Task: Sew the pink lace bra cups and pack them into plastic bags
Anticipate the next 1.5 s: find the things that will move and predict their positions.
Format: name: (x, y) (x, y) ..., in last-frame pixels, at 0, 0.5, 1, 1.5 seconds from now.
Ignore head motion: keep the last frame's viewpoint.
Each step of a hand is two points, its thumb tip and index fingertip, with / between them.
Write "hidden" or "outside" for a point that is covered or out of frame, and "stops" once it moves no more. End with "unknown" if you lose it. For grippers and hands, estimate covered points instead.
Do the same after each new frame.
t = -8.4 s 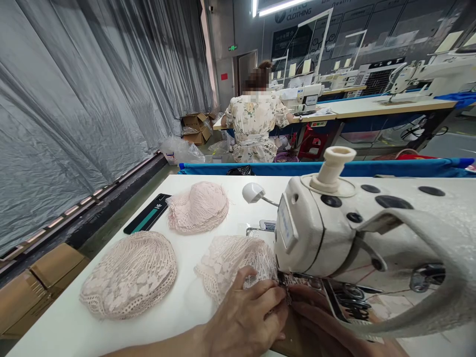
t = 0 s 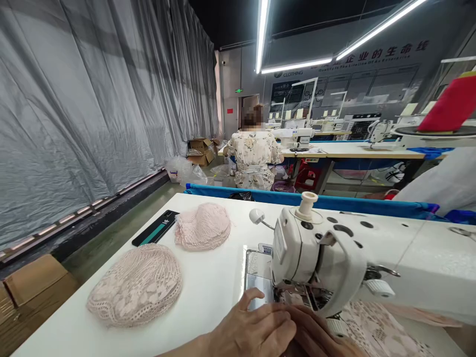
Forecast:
pink lace bra cup: (292, 309) (292, 335) outside outside
left hand: (287, 342)/(294, 322) outside outside/(251, 331) outside

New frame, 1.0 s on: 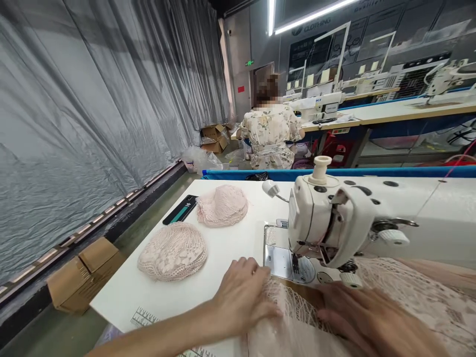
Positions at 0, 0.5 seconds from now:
left hand: (280, 319)/(270, 287) (299, 327)/(286, 309)
right hand: (315, 312)/(311, 286) (311, 309)/(324, 330)

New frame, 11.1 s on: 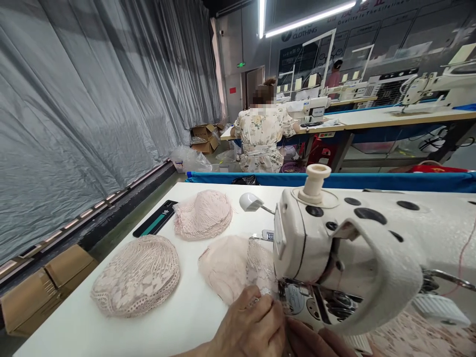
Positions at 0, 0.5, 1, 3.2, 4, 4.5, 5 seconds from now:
pink lace bra cup: (239, 270) (238, 263) (230, 293) hidden hidden hidden hidden
left hand: (286, 320)/(282, 328) (264, 312)/(267, 287) (197, 314)/(200, 326) unknown

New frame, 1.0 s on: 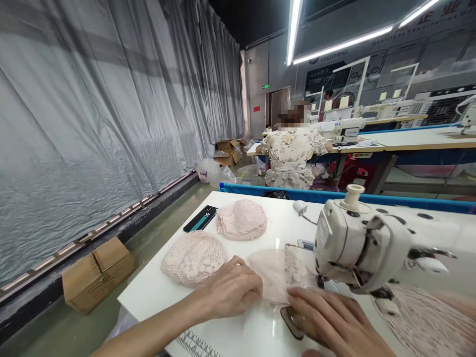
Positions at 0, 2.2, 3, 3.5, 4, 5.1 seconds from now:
right hand: (298, 337)/(286, 303) outside unknown

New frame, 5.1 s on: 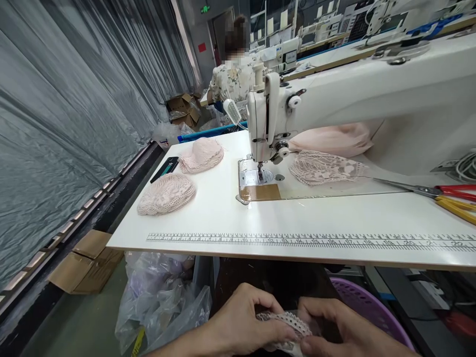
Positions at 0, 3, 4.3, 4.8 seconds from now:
pink lace bra cup: (284, 329) (236, 193) (235, 176) (233, 171)
left hand: (299, 331)/(286, 330) (241, 163)/(243, 170) (260, 181)/(257, 187) (261, 176)/(263, 178)

